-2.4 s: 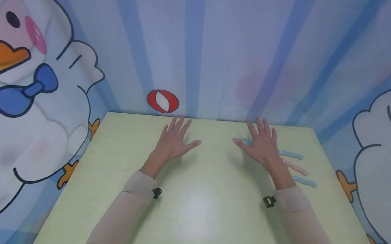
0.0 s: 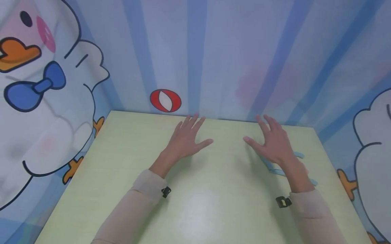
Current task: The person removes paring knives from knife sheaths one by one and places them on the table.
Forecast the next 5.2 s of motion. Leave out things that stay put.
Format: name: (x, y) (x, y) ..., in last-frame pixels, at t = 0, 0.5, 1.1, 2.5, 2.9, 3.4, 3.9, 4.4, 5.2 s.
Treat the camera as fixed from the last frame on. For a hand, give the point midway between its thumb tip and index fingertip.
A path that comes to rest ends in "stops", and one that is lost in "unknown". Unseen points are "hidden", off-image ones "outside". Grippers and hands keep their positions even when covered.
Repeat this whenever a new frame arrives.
light blue knife sheath: (251, 142) (251, 142) (251, 142) (251, 142) (254, 145) (256, 147) (253, 148) (248, 150) (241, 150)
blue-handled paring knife: (265, 161) (265, 161) (265, 161) (265, 161) (262, 154) (264, 155) (262, 155) (259, 156) (253, 154)
left hand: (206, 128) (216, 131) (229, 135) (244, 145) (247, 143) (248, 143) (246, 145) (241, 146) (233, 144)
right hand: (248, 127) (251, 128) (257, 133) (261, 149) (261, 152) (261, 157) (261, 158) (260, 156) (254, 152)

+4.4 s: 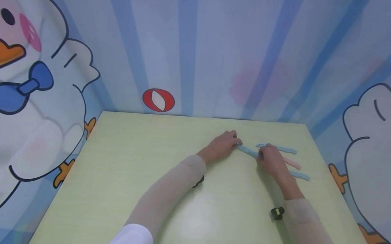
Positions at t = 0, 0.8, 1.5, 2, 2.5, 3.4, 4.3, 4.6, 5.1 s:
light blue knife sheath: (242, 148) (235, 147) (230, 145) (226, 141) (224, 137) (217, 135) (209, 131) stops
blue-handled paring knife: (252, 153) (247, 150) (243, 146) (240, 142) (238, 139) (237, 138) (239, 136) (240, 135) (237, 131)
left hand: (235, 143) (227, 142) (222, 142) (219, 139) (216, 136) (210, 134) (203, 131) stops
right hand: (254, 153) (248, 149) (246, 146) (244, 143) (243, 140) (244, 139) (247, 139) (247, 138) (242, 136)

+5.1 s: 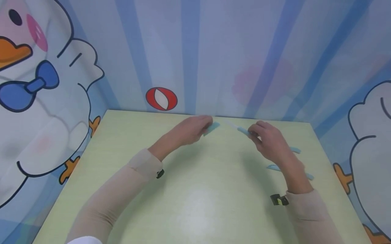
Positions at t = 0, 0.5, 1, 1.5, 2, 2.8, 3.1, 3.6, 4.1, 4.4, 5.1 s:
light blue knife sheath: (211, 128) (211, 127) (209, 129) (209, 131) (212, 133) (216, 137) (217, 141) (219, 143) (222, 147) stops
blue-handled paring knife: (239, 129) (230, 124) (224, 122) (219, 123) (221, 125) (226, 130) (225, 134) (226, 137) (227, 141) stops
left hand: (207, 130) (208, 128) (206, 129) (206, 131) (209, 132) (213, 136) (214, 139) (215, 141) (215, 147) stops
right hand: (244, 134) (233, 132) (223, 131) (217, 133) (218, 134) (224, 138) (224, 140) (225, 143) (225, 146) stops

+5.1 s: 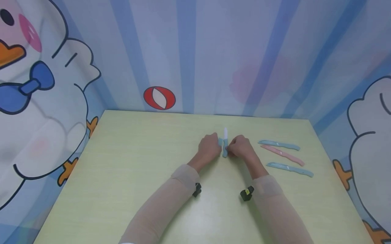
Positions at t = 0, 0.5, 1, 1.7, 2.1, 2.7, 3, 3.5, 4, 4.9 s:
left hand: (214, 144) (213, 144) (214, 145) (210, 140) (208, 132) (209, 120) (207, 120) (208, 119) (215, 123) (240, 130)
right hand: (225, 147) (225, 147) (225, 147) (229, 143) (228, 133) (229, 123) (231, 122) (232, 122) (238, 122) (259, 123)

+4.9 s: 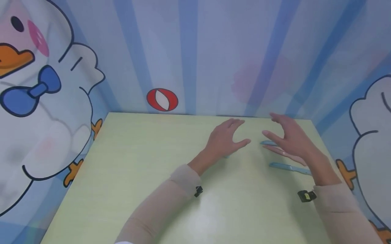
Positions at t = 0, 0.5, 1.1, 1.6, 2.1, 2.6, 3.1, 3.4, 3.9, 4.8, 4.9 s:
light blue knife sheath: (280, 166) (280, 166) (280, 166) (280, 166) (277, 161) (278, 161) (279, 163) (278, 165) (274, 166) (268, 157) (265, 156)
blue-handled paring knife: (296, 169) (296, 169) (296, 169) (296, 169) (286, 161) (288, 160) (288, 161) (286, 164) (282, 165) (278, 157) (274, 156)
left hand: (242, 130) (251, 141) (263, 152) (268, 158) (271, 160) (271, 161) (270, 161) (269, 161) (266, 162) (257, 154) (255, 154)
right hand: (261, 123) (269, 128) (278, 137) (283, 151) (286, 163) (288, 166) (286, 166) (285, 166) (283, 166) (275, 160) (273, 159)

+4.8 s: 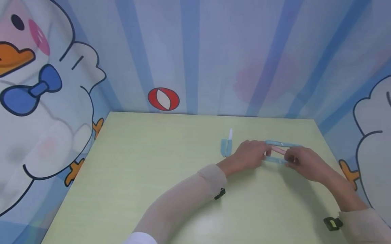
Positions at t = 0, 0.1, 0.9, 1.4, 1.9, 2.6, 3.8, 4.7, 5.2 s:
light blue knife sheath: (272, 159) (270, 159) (258, 153) (250, 149) (238, 146) (230, 143) (220, 138) (218, 134) (216, 133)
blue-handled paring knife: (284, 162) (282, 161) (271, 155) (263, 151) (258, 150) (253, 148) (246, 142) (238, 136) (229, 134)
left hand: (259, 155) (257, 154) (247, 148) (240, 145) (230, 142) (222, 140) (214, 138) stops
right hand: (277, 161) (276, 160) (265, 154) (258, 151) (255, 150) (250, 147) (244, 143) (233, 136) (227, 135)

